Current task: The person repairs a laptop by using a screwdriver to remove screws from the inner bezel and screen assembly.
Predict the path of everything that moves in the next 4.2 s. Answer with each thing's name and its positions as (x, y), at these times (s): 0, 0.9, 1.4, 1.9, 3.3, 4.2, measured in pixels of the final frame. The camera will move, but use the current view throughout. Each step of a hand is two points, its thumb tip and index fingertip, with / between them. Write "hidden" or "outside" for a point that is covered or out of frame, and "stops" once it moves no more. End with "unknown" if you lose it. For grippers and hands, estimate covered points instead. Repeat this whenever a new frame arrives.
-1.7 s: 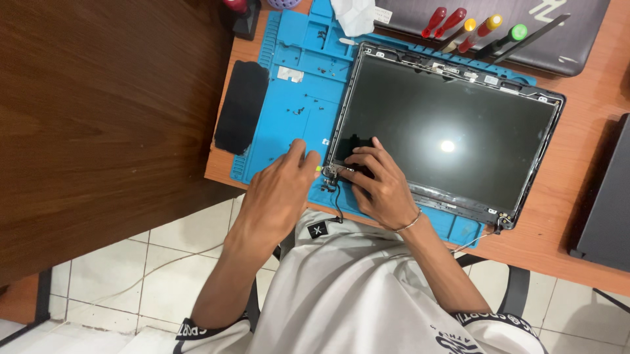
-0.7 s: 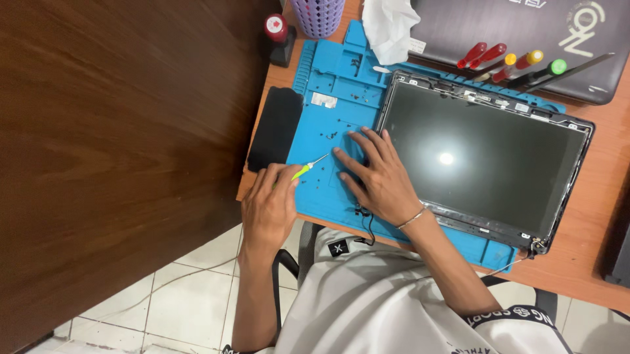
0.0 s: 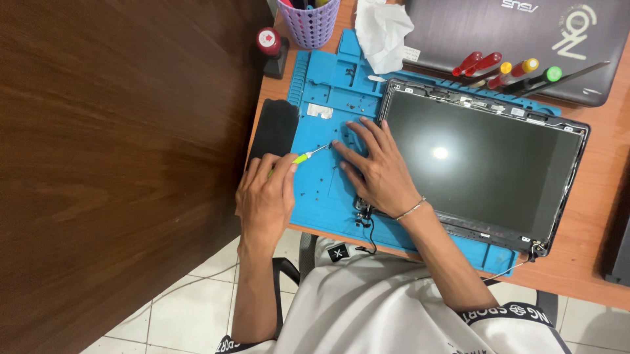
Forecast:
lime green precision screwdriver: (303, 157) (314, 175) (315, 179) (320, 183) hidden (378, 217)
left hand: (295, 166)/(295, 156) (303, 183)/(305, 173) (304, 186)/(307, 176) (310, 192)/(313, 180) (367, 220)/(363, 221) (369, 222)/(363, 222)
right hand: (343, 167)/(334, 142) (346, 167)/(349, 158) (350, 170)/(350, 162) (356, 175)/(355, 167) (389, 214)/(391, 209) (381, 217)/(384, 210)

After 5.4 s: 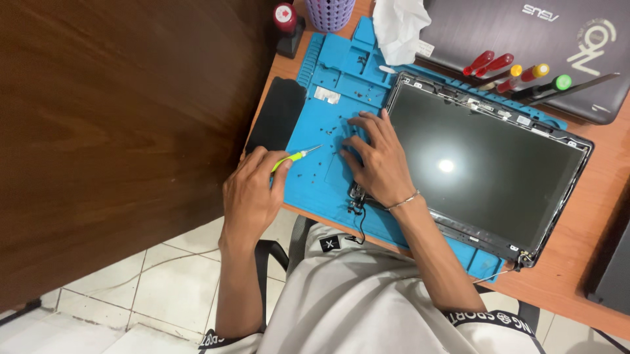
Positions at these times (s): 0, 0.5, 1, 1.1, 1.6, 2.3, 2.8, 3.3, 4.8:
lime green precision screwdriver: (294, 157) (302, 146) (303, 150) (304, 151) (304, 149) (308, 156) (328, 168) hidden hidden
left hand: (289, 162)/(286, 158) (296, 153)/(293, 148) (294, 155)/(292, 152) (295, 156)/(293, 152) (294, 155)/(293, 151) (296, 155)/(292, 158) (320, 170)/(314, 167) (359, 201)/(346, 201) (370, 208)/(368, 194)
right hand: (345, 153)/(346, 145) (345, 153)/(334, 134) (334, 152)/(335, 137) (333, 150)/(334, 139) (348, 149)/(346, 139) (343, 155)/(341, 146) (356, 168)/(359, 162) (381, 188)/(380, 179) (380, 200)/(385, 183)

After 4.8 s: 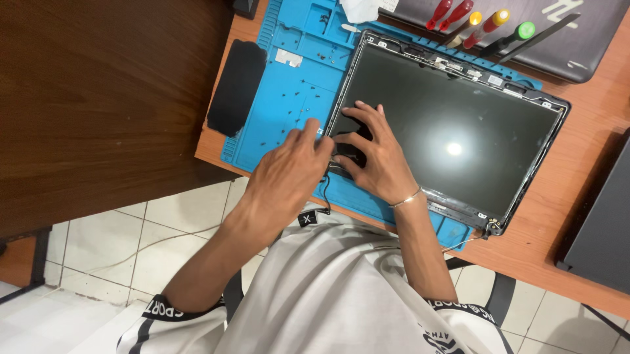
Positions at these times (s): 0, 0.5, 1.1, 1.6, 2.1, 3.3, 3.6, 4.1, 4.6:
lime green precision screwdriver: hidden hidden hidden hidden hidden hidden hidden (302, 156) (259, 146)
left hand: (318, 166)/(315, 151) (313, 172)/(314, 156) (312, 166)/(308, 155) (315, 168)/(309, 158) (311, 171)/(313, 158) (314, 169)/(313, 160) (309, 170)/(310, 162) (301, 160)/(288, 160) (252, 151)/(245, 153)
right hand: (336, 161)/(339, 142) (337, 161)/(337, 141) (338, 162)/(337, 144) (337, 162)/(337, 143) (337, 161)/(336, 142) (338, 161)/(337, 142) (339, 163)/(337, 143) (336, 161)/(334, 141) (322, 146)/(323, 129)

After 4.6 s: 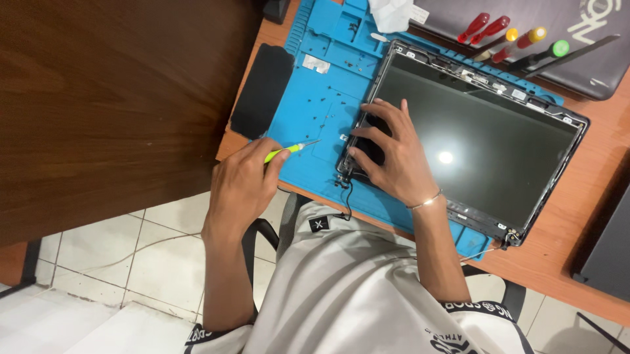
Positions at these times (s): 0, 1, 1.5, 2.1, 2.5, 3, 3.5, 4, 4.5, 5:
lime green precision screwdriver: (290, 149) (268, 133) (278, 139) (302, 149) (310, 151) (336, 167) (354, 166) hidden hidden hidden
left hand: (284, 154)/(276, 156) (251, 134)/(254, 135) (262, 138)/(262, 142) (285, 146)/(285, 149) (296, 152)/(296, 148) (331, 166)/(320, 170) (351, 166)/(337, 170) (363, 164)/(348, 171) (362, 164)/(348, 171) (353, 173)/(345, 167)
right hand: (352, 152)/(354, 136) (324, 137)/(320, 118) (331, 147)/(325, 128) (341, 157)/(340, 149) (346, 160)/(346, 151) (376, 168)/(370, 162) (386, 176)/(373, 172) stops

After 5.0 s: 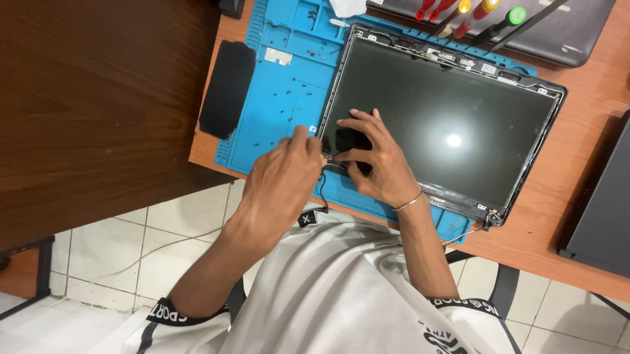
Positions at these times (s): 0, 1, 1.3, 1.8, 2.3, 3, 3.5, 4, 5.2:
left hand: (314, 164)/(306, 160) (318, 170)/(307, 166) (319, 169)/(326, 159) (315, 171)/(311, 160) (314, 166)/(321, 161) (311, 175)/(321, 164) (318, 177)/(319, 162) (304, 171)/(314, 155) (288, 182)/(308, 157)
right hand: (355, 165)/(338, 161) (355, 165)/(341, 161) (355, 165)/(347, 163) (356, 165)/(340, 161) (355, 166)/(348, 164) (356, 166)/(347, 164) (356, 167)/(343, 161) (357, 165)/(340, 161) (332, 172)/(336, 158)

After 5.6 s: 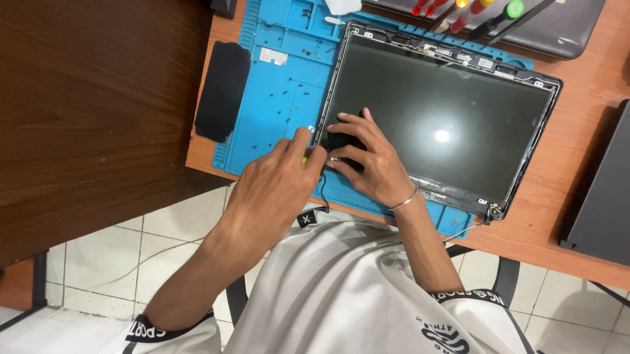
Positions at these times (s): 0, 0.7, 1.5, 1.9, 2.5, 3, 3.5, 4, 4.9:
lime green precision screwdriver: (305, 160) hidden hidden hidden hidden hidden (295, 158) (287, 165) (239, 142)
left hand: (284, 188)/(306, 161) (294, 182)/(305, 169) (294, 176)/(300, 166) (300, 181)/(308, 164) (309, 176)/(303, 167) (298, 177)/(305, 163) (284, 170)/(282, 163) (295, 171)/(284, 166) (238, 150)/(230, 144)
right hand: (331, 166)/(334, 158) (330, 166)/(328, 157) (335, 165)/(333, 160) (336, 167)/(335, 161) (334, 166)/(334, 161) (337, 166)/(334, 162) (333, 164)/(329, 158) (332, 160)/(328, 156) (286, 143)/(287, 135)

